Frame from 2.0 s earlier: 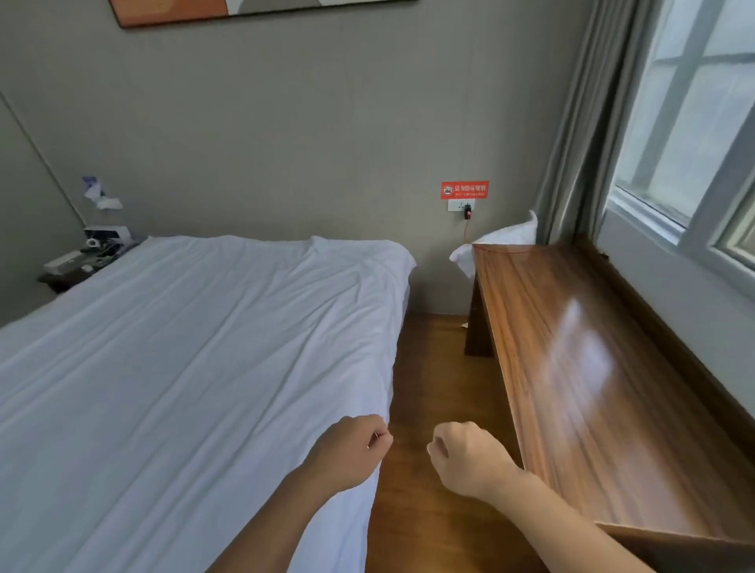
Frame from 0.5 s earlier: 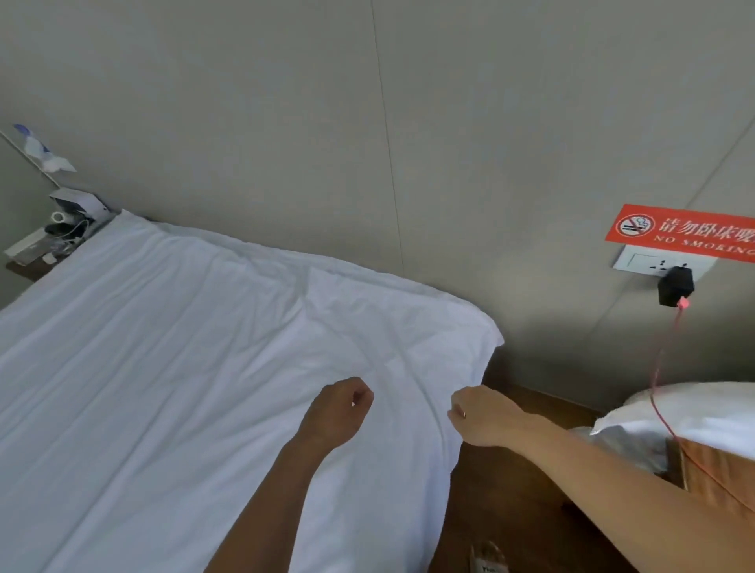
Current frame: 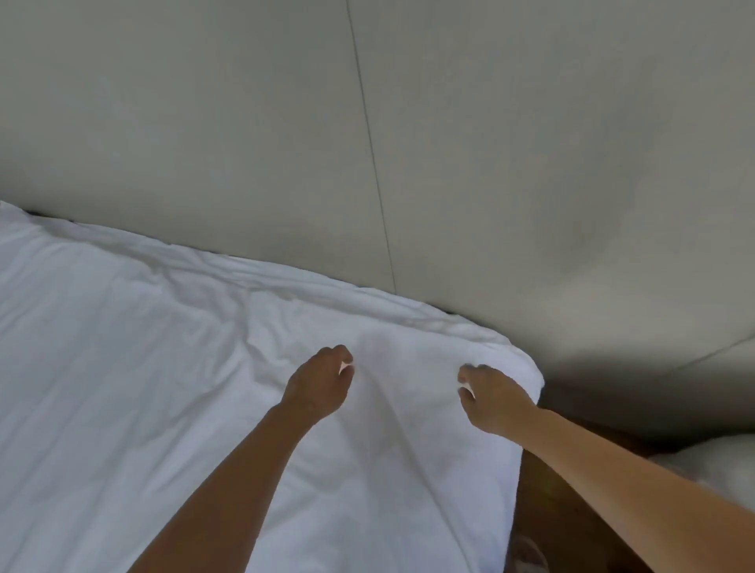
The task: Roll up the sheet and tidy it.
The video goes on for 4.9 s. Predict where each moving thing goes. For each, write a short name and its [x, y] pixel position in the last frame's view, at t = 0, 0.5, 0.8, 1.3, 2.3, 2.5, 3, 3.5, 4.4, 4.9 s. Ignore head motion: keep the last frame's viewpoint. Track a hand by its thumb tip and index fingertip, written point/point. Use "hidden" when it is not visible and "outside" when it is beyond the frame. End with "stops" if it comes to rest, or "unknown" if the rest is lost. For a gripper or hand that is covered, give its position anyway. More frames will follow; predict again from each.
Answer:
white bed sheet: [242, 425] [332, 387] [319, 376] [337, 387] [342, 409] [346, 414] [342, 423] [328, 410] [314, 433] [314, 441]
left hand: [347, 367]/[349, 363] [336, 323]/[335, 309] [345, 317]/[344, 309] [374, 361]/[372, 318] [330, 344]/[337, 332] [326, 343]/[335, 329] [300, 357]/[300, 336] [300, 330]/[294, 322] [306, 351]/[295, 351] [303, 378]/[314, 345]
right hand: [462, 386]/[463, 381] [444, 349]/[461, 347] [463, 331]/[473, 340] [415, 360]/[438, 332] [445, 370]/[443, 354] [453, 359]/[458, 346] [480, 382]/[472, 365] [400, 358]/[402, 336] [401, 373]/[422, 389] [401, 397]/[412, 365]

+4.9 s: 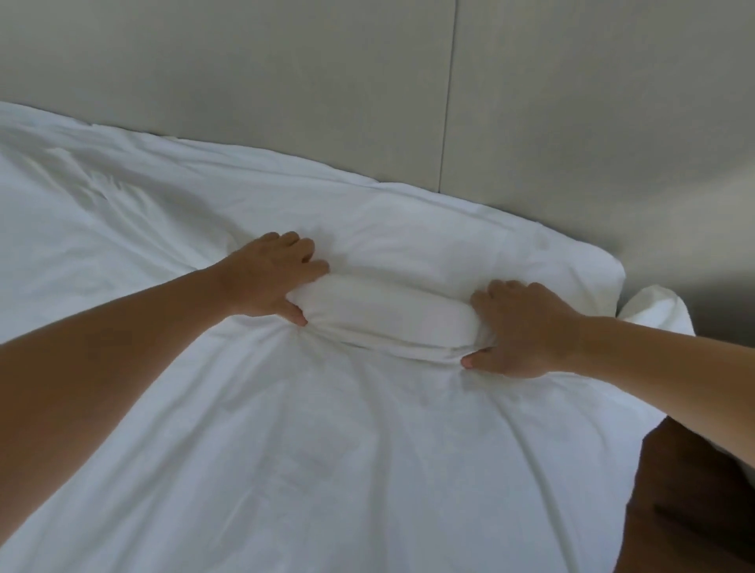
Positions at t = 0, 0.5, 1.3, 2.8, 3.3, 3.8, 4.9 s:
white bed sheet: [324, 413] [319, 459] [321, 510] [305, 565] outside outside outside
left hand: [302, 323]/[316, 274] [297, 354]/[293, 294] [293, 387]/[277, 340] [211, 471]/[209, 410] unknown
right hand: [458, 354]/[471, 303] [451, 394]/[469, 371] [457, 415]/[475, 392] [397, 494]/[427, 431] [378, 548]/[417, 474] [388, 523]/[391, 464] outside/[328, 552]

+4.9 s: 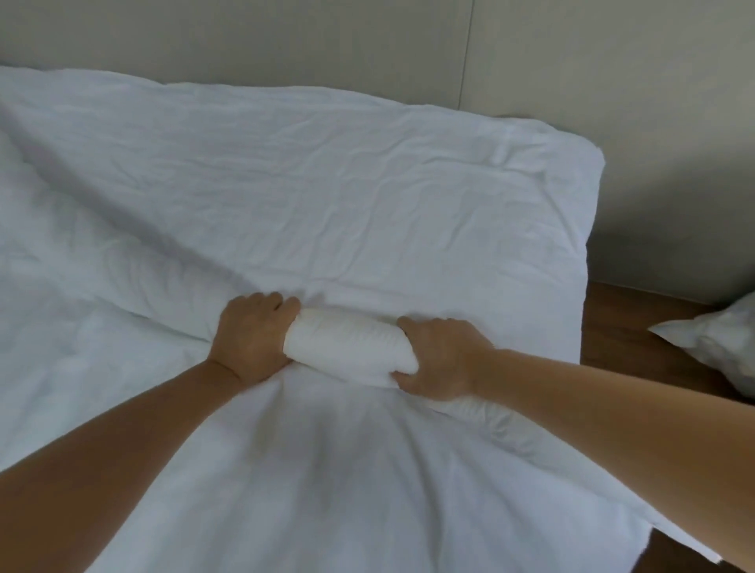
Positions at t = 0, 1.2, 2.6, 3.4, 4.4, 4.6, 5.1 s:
white bed sheet: [324, 425] [232, 509] [254, 570] outside outside outside outside
left hand: [301, 349]/[291, 315] [276, 434]/[256, 351] [200, 477]/[192, 433] [152, 518]/[120, 488] outside/[121, 530] outside/[148, 546] outside
right hand: [389, 377]/[395, 333] [358, 435]/[367, 388] [364, 535]/[383, 456] outside/[351, 505] outside/[315, 561] outside outside

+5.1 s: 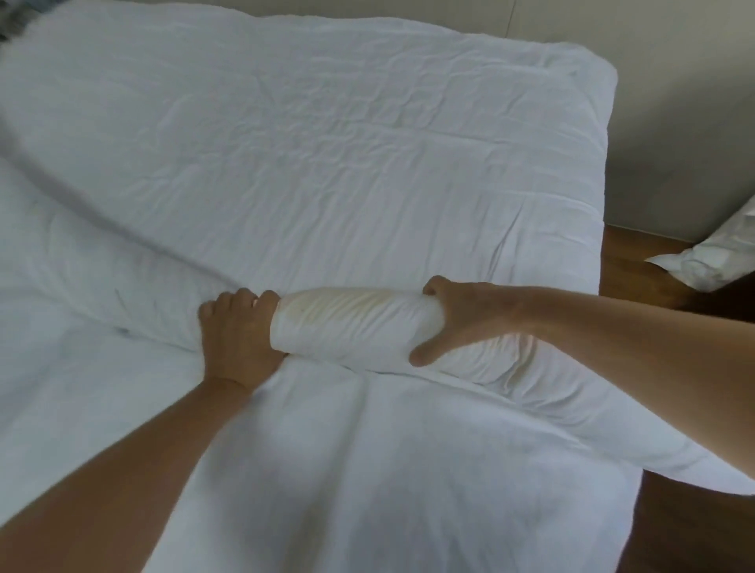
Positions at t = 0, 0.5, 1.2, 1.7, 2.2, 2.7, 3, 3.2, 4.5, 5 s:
white bed sheet: [330, 413] [290, 460] [288, 515] outside outside outside outside outside outside outside
left hand: [287, 343]/[266, 315] [271, 382]/[271, 299] [257, 453]/[235, 377] [237, 470]/[235, 415] [232, 535]/[229, 460] outside outside outside outside outside
right hand: [412, 355]/[425, 298] [394, 408]/[412, 357] [384, 486]/[416, 409] [353, 546]/[391, 426] outside/[382, 514] outside outside outside outside outside

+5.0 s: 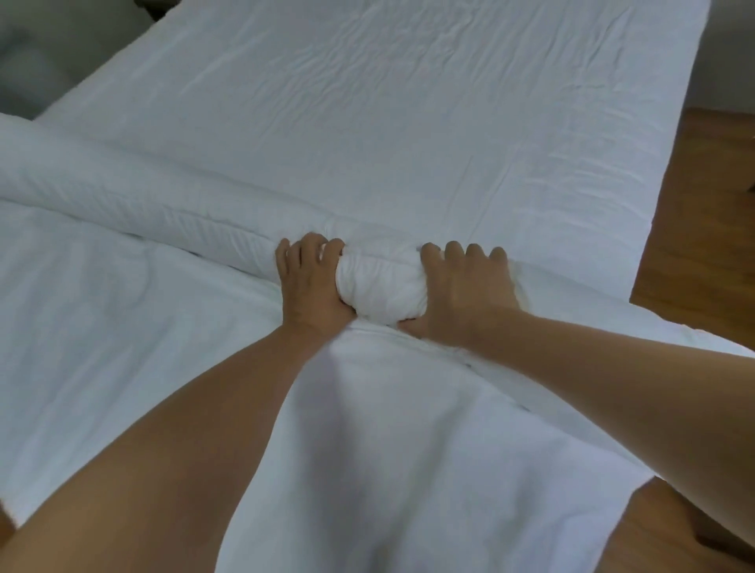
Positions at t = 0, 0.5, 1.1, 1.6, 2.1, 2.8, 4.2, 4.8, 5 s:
white bed sheet: [348, 360] [321, 366] [300, 388] [208, 416] [175, 456] [147, 535] [104, 536] [123, 567] [193, 526]
left hand: [353, 303]/[338, 254] [327, 289]/[360, 211] [300, 343]/[301, 296] [245, 382]/[248, 304] [190, 387]/[230, 314] [176, 451]/[192, 394] outside outside outside
right hand: [395, 322]/[429, 254] [378, 338]/[413, 285] [330, 369]/[378, 285] [261, 390]/[342, 307] [230, 427]/[299, 382] [171, 491]/[279, 428] outside/[241, 501] outside/[233, 516] outside/[217, 519]

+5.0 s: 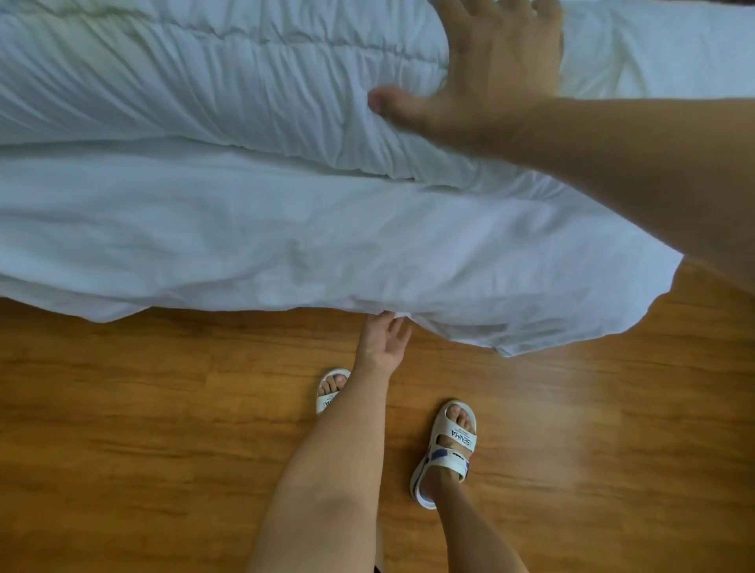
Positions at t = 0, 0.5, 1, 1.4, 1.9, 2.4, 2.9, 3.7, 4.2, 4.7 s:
white bed sheet: [342, 160] [384, 159] [470, 127] [425, 156] [513, 150] [609, 132] [644, 141] [620, 161] [646, 121] [566, 167]
left hand: [403, 315]/[396, 301] [481, 284]/[482, 265] outside [579, 5]/outside [685, 47]/outside [747, 56]/outside outside/[678, 8] outside outside [631, 22]/[606, 25]
right hand: [376, 89]/outside [393, 93]/[459, 18] outside [493, 50]/[524, 17] outside outside outside outside outside outside/[745, 209]

